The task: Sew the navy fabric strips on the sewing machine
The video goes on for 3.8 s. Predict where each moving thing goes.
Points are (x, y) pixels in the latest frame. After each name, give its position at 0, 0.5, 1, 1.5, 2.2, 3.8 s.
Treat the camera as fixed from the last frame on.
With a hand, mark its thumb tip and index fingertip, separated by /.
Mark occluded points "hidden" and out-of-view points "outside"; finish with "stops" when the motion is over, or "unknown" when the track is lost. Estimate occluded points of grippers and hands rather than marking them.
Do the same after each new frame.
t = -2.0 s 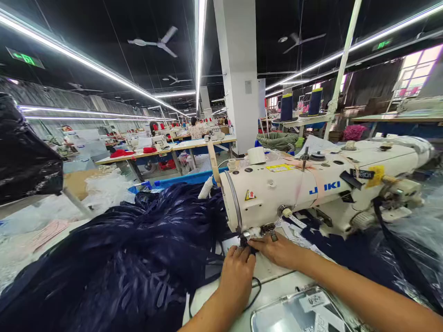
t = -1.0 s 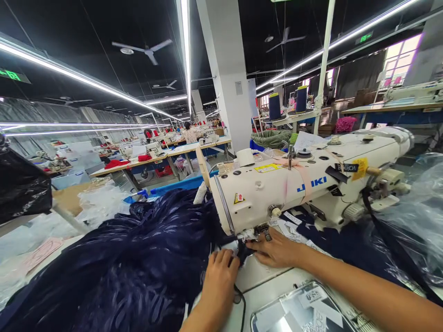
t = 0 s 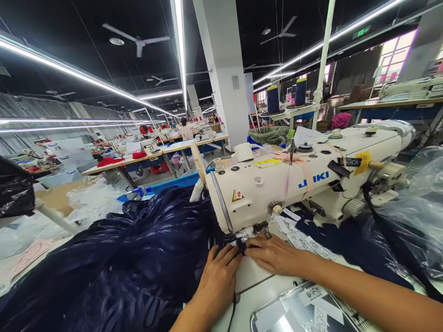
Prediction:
left hand: (228, 273)/(244, 258) (227, 273)/(244, 256) (224, 268)/(242, 250) (236, 261)/(227, 249) (228, 251)/(233, 240) (228, 247)/(229, 242)
right hand: (256, 256)/(246, 256) (254, 255)/(244, 255) (253, 257)/(242, 249) (251, 251)/(247, 240) (268, 253)/(260, 257) (262, 242)/(257, 246)

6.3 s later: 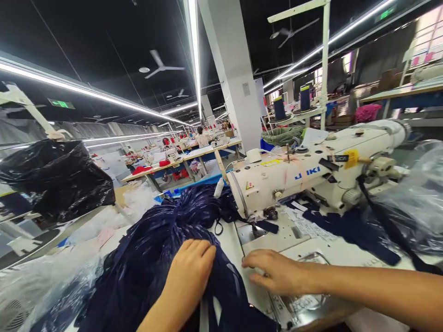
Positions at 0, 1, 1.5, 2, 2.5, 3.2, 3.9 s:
navy fabric piece with strap: (208, 263) (240, 245) (254, 237) (252, 242) (253, 244) (251, 255) (253, 253)
white printed garment labels: hidden hidden (291, 207) (293, 212) (287, 223) (261, 250) (255, 241)
right hand: (251, 283)/(242, 273) (309, 223)/(309, 229) (291, 215)/(291, 216) (300, 206)/(299, 211) (288, 212)/(291, 219) (257, 235)/(260, 241) (257, 242)/(261, 243)

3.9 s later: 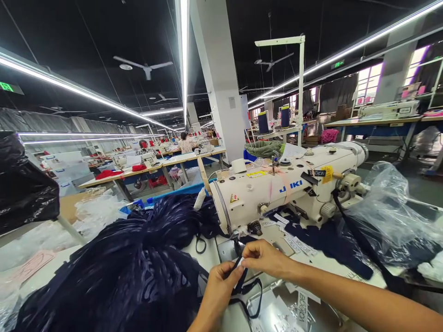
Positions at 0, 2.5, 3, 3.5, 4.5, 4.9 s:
navy fabric piece with strap: (237, 279) (216, 258) (214, 260) (215, 261) (211, 263) (212, 265)
small navy fabric tab: hidden hidden (256, 252) (252, 250) (240, 263) (241, 264)
left hand: (245, 266)/(240, 281) (239, 264)/(240, 273) (238, 265)/(239, 272) (235, 268)/(238, 273) (234, 271)/(237, 271) (235, 269)/(236, 276)
right hand: (241, 264)/(246, 266) (275, 209)/(267, 210) (263, 246)/(257, 238) (260, 265)/(265, 271) (244, 256)/(245, 263) (248, 266)/(241, 271)

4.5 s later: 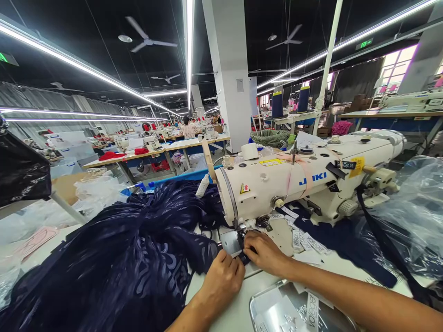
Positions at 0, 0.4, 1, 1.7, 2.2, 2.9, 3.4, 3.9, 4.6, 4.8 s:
navy fabric piece with strap: (211, 255) (213, 256) (213, 257) (216, 257) (217, 255) (216, 252) (212, 248) (213, 247) stops
small navy fabric tab: (243, 256) (244, 258) (246, 248) (246, 243) (245, 239) (244, 241) (242, 237) (243, 238) (242, 242) (242, 242)
left hand: (236, 265)/(239, 264) (237, 263)/(238, 269) (244, 262)/(249, 264) (241, 260)/(250, 261) (243, 250)/(250, 253) (227, 257)/(238, 246) (238, 248)/(244, 244) (242, 247)/(244, 252) (224, 261)/(230, 254) (224, 260)/(231, 253)
right hand: (246, 249)/(248, 257) (251, 260)/(244, 264) (257, 247)/(246, 248) (260, 244)/(244, 242) (258, 239)/(242, 239) (255, 241)/(247, 241) (253, 247)/(247, 250) (253, 247)/(246, 250) (255, 248)/(249, 251) (254, 249)/(250, 251)

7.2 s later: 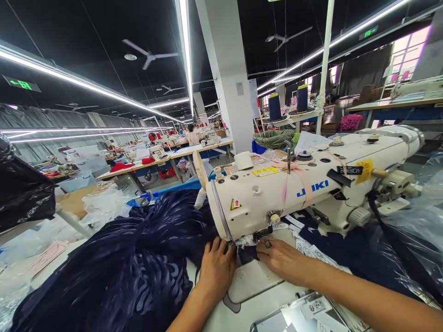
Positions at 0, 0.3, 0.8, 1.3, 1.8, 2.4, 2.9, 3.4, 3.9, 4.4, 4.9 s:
navy fabric piece with strap: (221, 245) (222, 248) (221, 246) (219, 244) (199, 255) (208, 240) (208, 240) (208, 240) (208, 240) hidden hidden
navy fabric piece with strap: hidden hidden hidden hidden hidden (185, 300) (243, 288) (240, 275) (190, 275) (227, 301) (227, 296)
white printed garment labels: hidden hidden hidden hidden hidden hidden (293, 218) (272, 222) (285, 255) (236, 290) (230, 284)
left hand: (228, 259)/(234, 254) (229, 259)/(236, 251) (232, 256)/(235, 251) (233, 249)/(235, 247) (185, 254)/(190, 255) (182, 292)/(191, 298) (249, 282)/(252, 290) (252, 276)/(241, 287) (204, 264)/(201, 259) (247, 283)/(241, 288) (235, 277)/(235, 288)
right hand: (266, 258)/(259, 262) (264, 264)/(260, 268) (263, 265)/(257, 268) (260, 262)/(255, 266) (265, 250)/(261, 254) (275, 260)/(269, 260) (299, 225)/(299, 230) (278, 225)/(280, 231) (294, 258)/(292, 266) (249, 295)/(245, 298) (246, 280)/(244, 281)

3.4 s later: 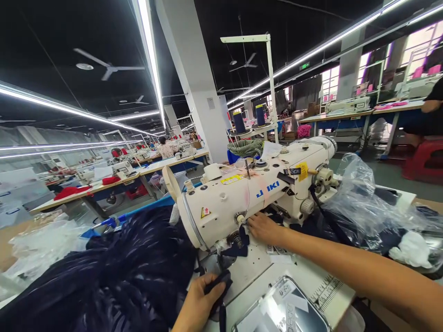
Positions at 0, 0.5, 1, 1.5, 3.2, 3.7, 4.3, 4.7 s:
navy fabric piece with strap: (219, 284) (164, 295) (205, 312) (206, 308) hidden (194, 298) (188, 312) (188, 315)
white printed garment labels: (247, 226) (257, 253) (213, 298) (208, 295) hidden hidden hidden hidden
small navy fabric tab: hidden hidden hidden hidden (250, 219) (262, 222) (223, 285) (223, 288)
left hand: (230, 282)/(221, 297) (178, 279)/(176, 277) (223, 287)/(219, 296) (212, 285)/(214, 298) unknown
right hand: (252, 228)/(255, 233) (264, 254)/(263, 262) (224, 297)/(222, 303) (223, 286)/(222, 288) (255, 224)/(249, 222) (261, 222)/(254, 221) (231, 272)/(226, 269) (233, 273)/(231, 277)

